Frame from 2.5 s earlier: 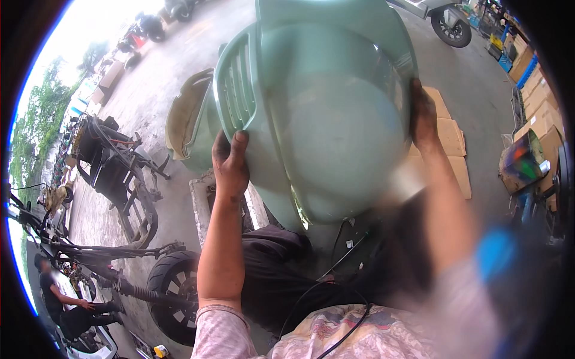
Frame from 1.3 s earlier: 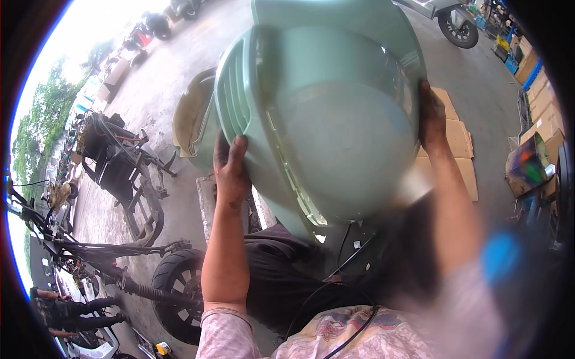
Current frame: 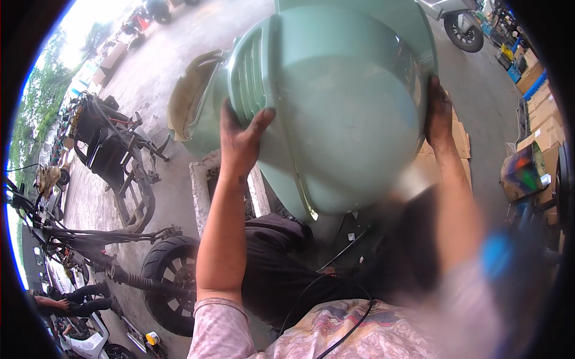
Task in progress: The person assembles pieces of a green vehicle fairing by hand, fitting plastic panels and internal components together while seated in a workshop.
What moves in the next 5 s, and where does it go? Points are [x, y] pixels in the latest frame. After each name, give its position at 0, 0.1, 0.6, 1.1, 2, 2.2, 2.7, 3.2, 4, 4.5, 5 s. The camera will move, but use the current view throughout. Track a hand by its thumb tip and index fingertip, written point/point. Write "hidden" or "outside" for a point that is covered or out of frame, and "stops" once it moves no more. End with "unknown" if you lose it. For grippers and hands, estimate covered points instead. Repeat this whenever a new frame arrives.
large green fairing panel with vent slots: [334, 99] [334, 100] [334, 115] [330, 126] [347, 123] [349, 124] [341, 131] [344, 96] [327, 101] [344, 98] [337, 100]
left hand: [269, 105]/[254, 95] [271, 102]/[251, 90] [264, 117]/[238, 105] [256, 116]/[249, 120] [303, 145]/[282, 123] [302, 160]/[299, 149] [298, 153]/[293, 145] [296, 126]/[277, 108] [263, 91]/[250, 88] [284, 102]/[270, 88] [272, 102]/[259, 91]
right hand: [436, 78]/[420, 80] [435, 77]/[419, 78] [431, 66]/[413, 65] [434, 64]/[414, 59] [435, 73]/[436, 61] [432, 78]/[437, 62] [439, 62]/[422, 58] [441, 71]/[426, 68] [434, 74]/[414, 76] [443, 77]/[426, 74] [438, 75]/[418, 72]

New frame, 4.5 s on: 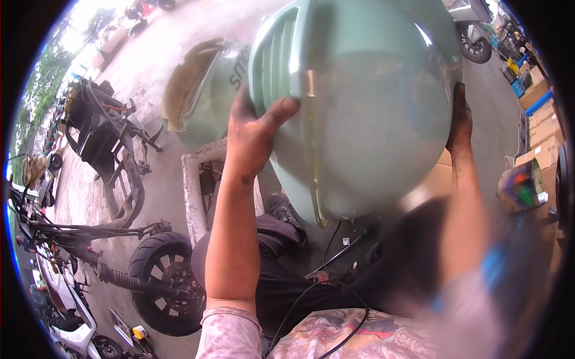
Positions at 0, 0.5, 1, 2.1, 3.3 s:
large green fairing panel with vent slots: [358, 99] [352, 101] [343, 103] [352, 113] [360, 124]
left hand: [296, 98]/[278, 80] [282, 96]/[266, 82] [277, 99]/[257, 93] [301, 147]/[263, 112] [314, 199]/[313, 186]
right hand: [460, 88]/[441, 82] [457, 86]/[435, 79] [454, 92]/[437, 86] [462, 76]/[439, 70] [469, 73]/[446, 70]

